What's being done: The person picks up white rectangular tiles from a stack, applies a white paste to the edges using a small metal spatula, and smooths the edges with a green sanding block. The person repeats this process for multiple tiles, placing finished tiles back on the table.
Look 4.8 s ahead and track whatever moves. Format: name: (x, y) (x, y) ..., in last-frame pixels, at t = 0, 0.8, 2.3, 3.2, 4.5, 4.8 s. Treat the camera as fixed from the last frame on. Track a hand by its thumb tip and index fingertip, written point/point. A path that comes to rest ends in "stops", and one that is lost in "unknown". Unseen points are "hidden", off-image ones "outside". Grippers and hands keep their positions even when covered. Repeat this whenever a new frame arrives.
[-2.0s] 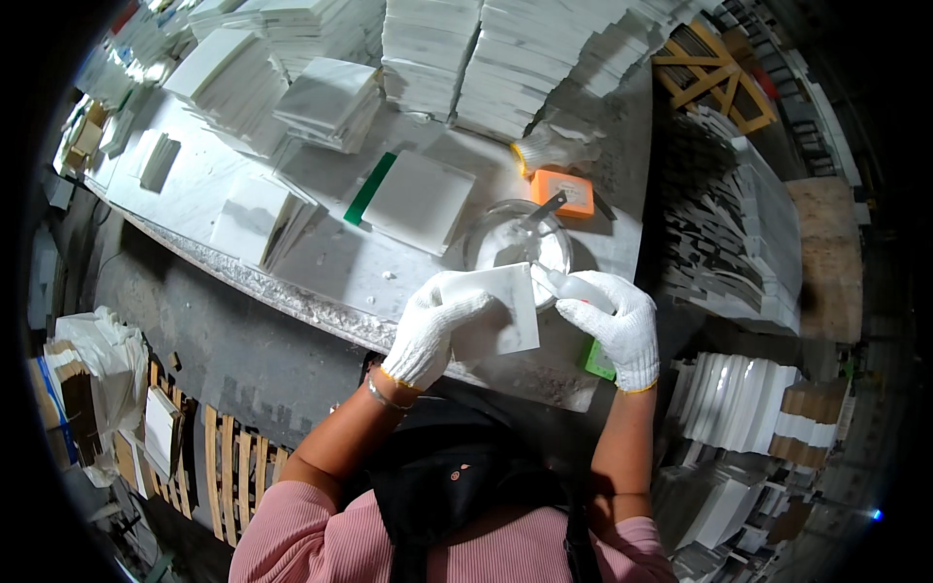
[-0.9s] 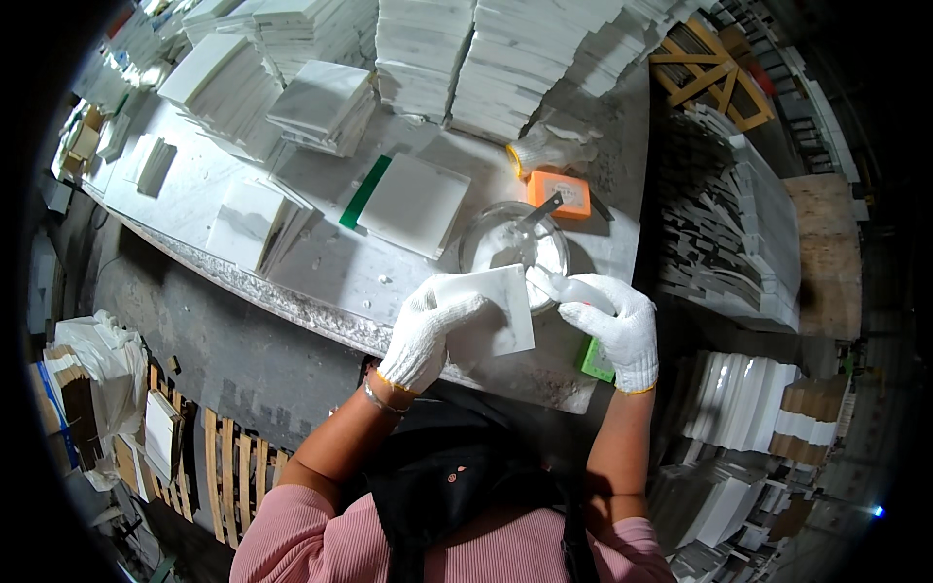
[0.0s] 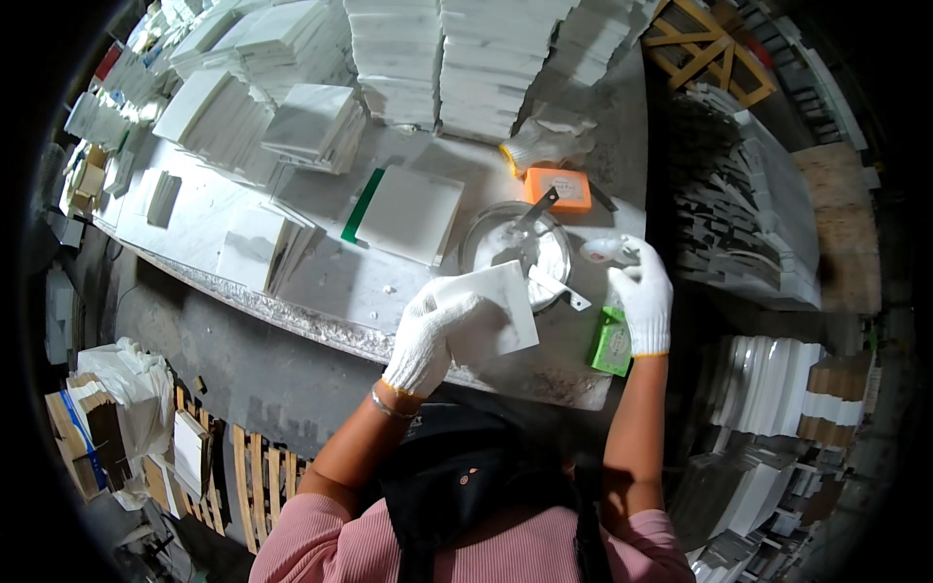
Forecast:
white square marble tile: (490, 312) (473, 305) (447, 330) (588, 356) (594, 346) (592, 348)
flat metal scraper blade: (558, 287) (544, 276) (635, 334) (674, 378) (610, 374) (594, 396)
green rectangular box: (612, 343) (612, 343) (612, 343) (541, 313) (453, 309) (453, 309)
left hand: (467, 298)/(470, 286) (460, 293)/(460, 279) (452, 318)/(450, 297) (603, 345)/(601, 335) (504, 385)/(519, 349) (572, 398)/(586, 351)
right hand: (614, 269)/(624, 244) (571, 288)/(565, 277) (631, 346)/(624, 342) (654, 382)/(649, 377) (606, 386)/(599, 385) (595, 394)/(594, 391)

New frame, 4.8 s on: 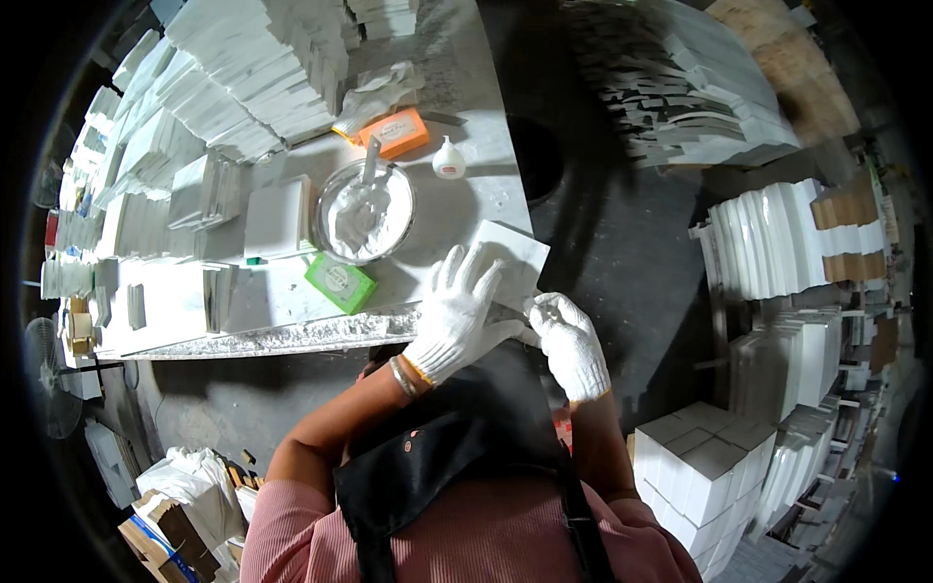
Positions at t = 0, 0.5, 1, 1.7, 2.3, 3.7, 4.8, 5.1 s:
white square marble tile: (506, 264) (514, 242) (516, 242) (516, 242) (515, 241) (492, 244) (501, 249) (500, 247)
flat metal scraper blade: (513, 310) (572, 250) (542, 248) (542, 246) (528, 258) (536, 245) (504, 249) (505, 244)
left hand: (510, 323)/(498, 269) (491, 297)/(501, 239) (501, 283)/(508, 212) (505, 281)/(507, 212) (503, 279)/(507, 210) (488, 253)/(481, 216) (502, 262)/(490, 226) (502, 260)/(488, 223)
right hand: (532, 310)/(529, 307) (596, 267)/(590, 257) (571, 263)/(563, 246) (570, 273)/(564, 250) (556, 282)/(547, 263) (560, 258)/(551, 246) (545, 265)/(534, 246) (544, 267)/(532, 242)

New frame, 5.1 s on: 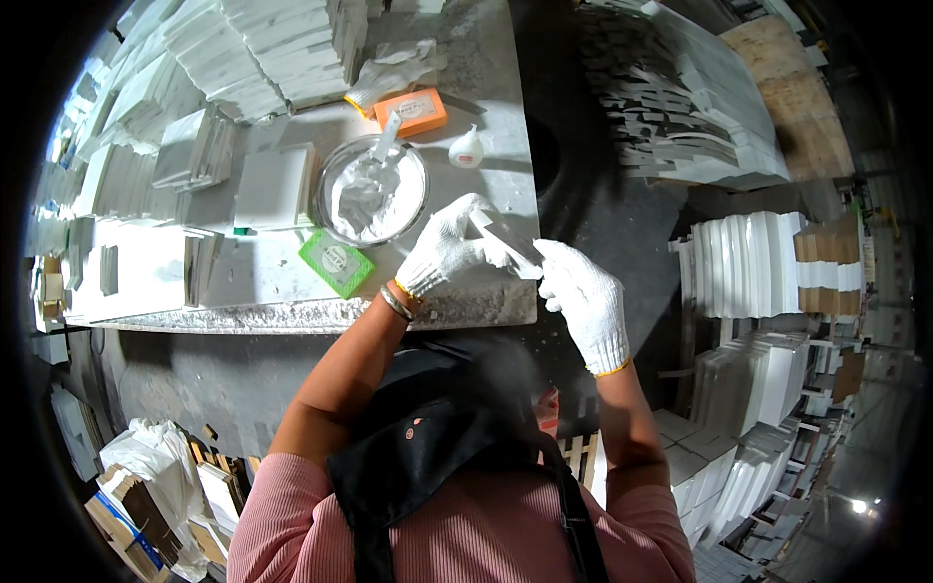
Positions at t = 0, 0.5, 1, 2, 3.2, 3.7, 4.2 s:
flat metal scraper blade: (515, 242) (528, 240) (536, 241) (554, 245) (567, 240) (546, 245) (546, 245)
right hand: (552, 270)/(542, 244) (556, 280)/(550, 248) (556, 285)/(556, 255) (554, 294)/(562, 258) (575, 290)/(578, 253) (562, 287)/(562, 255) (557, 290)/(560, 254)

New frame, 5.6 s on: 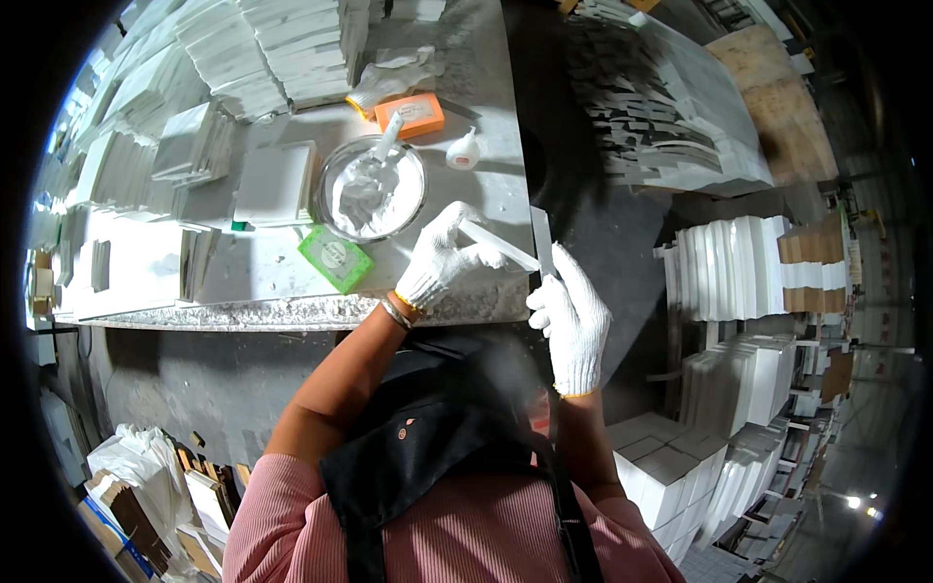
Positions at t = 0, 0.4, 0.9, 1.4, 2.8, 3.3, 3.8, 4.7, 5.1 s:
white square marble tile: (499, 245) (481, 237) (519, 243) (498, 251) (491, 263) (492, 263) (491, 264) (491, 263) (481, 270)
flat metal scraper blade: (542, 242) (495, 221) (612, 275) (552, 260) (513, 278) (512, 280) (513, 274) (511, 266) (503, 258)
left hand: (497, 256)/(482, 230) (496, 251)/(482, 223) (515, 236)/(507, 212) (481, 267)/(490, 253) (478, 299)/(475, 229) (478, 299)/(476, 229) (479, 299)/(476, 229) (477, 299)/(475, 228) (489, 296)/(489, 234)
right hand: (552, 283)/(553, 251) (511, 274)/(512, 236) (608, 300)/(599, 293) (571, 284)/(565, 273) (533, 310)/(532, 284) (532, 309)/(528, 283) (524, 308)/(525, 279) (529, 298)/(524, 269) (519, 293)/(513, 268)

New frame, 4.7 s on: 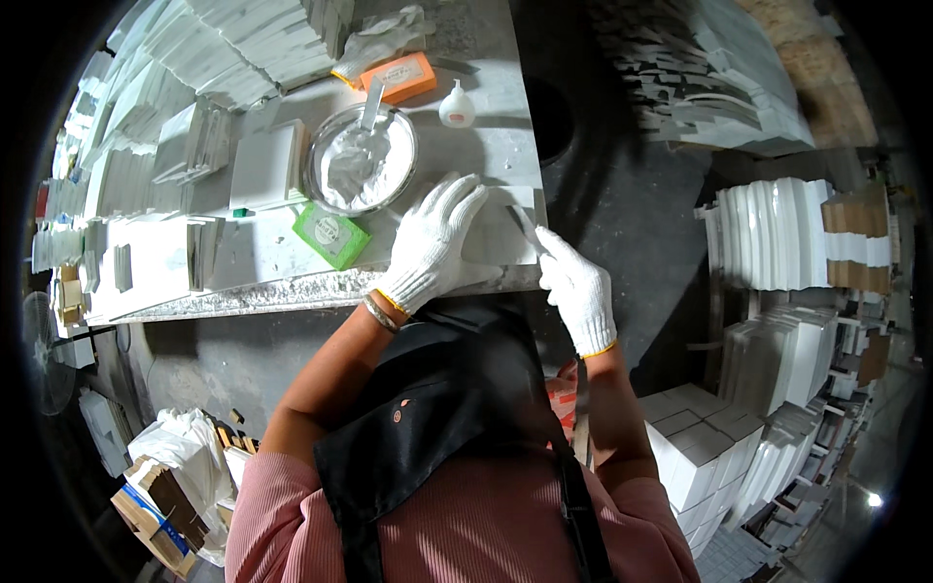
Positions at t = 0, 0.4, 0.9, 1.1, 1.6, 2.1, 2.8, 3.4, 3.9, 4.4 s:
white square marble tile: (501, 226) (487, 235) (506, 198) (522, 209) (520, 206) (521, 219) (513, 224) (510, 202) (506, 208) (506, 211)
flat metal scraper blade: (525, 229) (515, 220) (523, 214) (563, 209) (571, 220) (577, 239) (584, 261) (550, 215) (515, 204) (519, 228)
left hand: (489, 266)/(481, 189) (498, 262)/(494, 195) (507, 216)/(508, 170) (521, 220)/(524, 177) (599, 254)/(579, 235) (585, 273)/(580, 256) (509, 260)/(515, 171) (505, 220)/(463, 138) (504, 217)/(499, 180) (500, 213)/(494, 188)
right hand: (545, 264)/(540, 232) (533, 258)/(526, 231) (551, 245)/(548, 213) (583, 233)/(579, 207) (586, 274)/(584, 242) (599, 290)/(601, 250) (582, 275)/(573, 264) (530, 232)/(535, 215) (553, 211)/(534, 190) (547, 231)/(528, 210)

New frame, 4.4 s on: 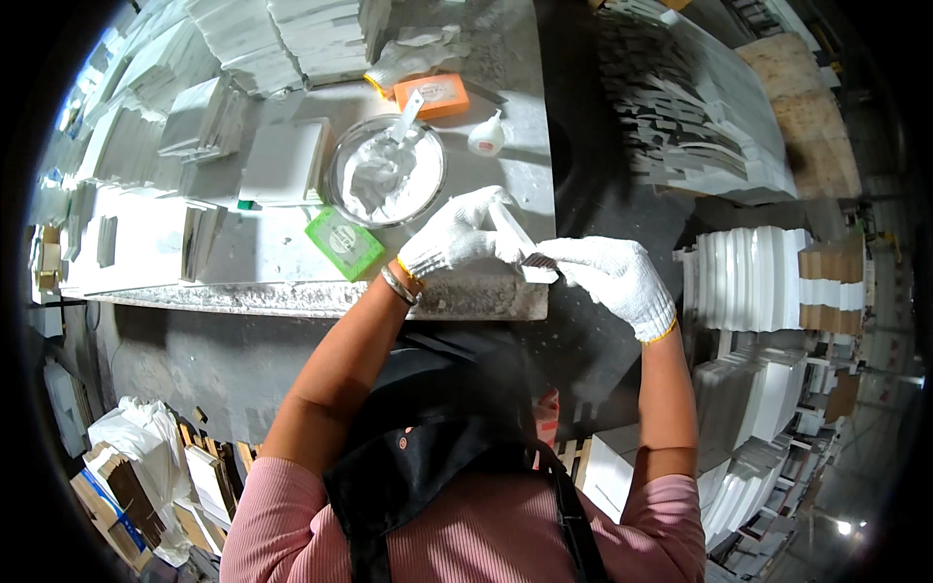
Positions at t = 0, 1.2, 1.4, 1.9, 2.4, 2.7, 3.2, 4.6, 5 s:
flat metal scraper blade: (536, 261) (535, 262) (527, 248) (528, 238) (490, 223) (522, 244) (527, 262) (547, 253) (548, 249)
right hand: (563, 267)/(547, 246) (562, 266)/(544, 244) (557, 251)/(538, 229) (558, 246)/(541, 223) (525, 225)/(503, 200) (553, 249)/(531, 223) (559, 266)/(538, 240) (576, 290)/(559, 243) (570, 285)/(560, 240)

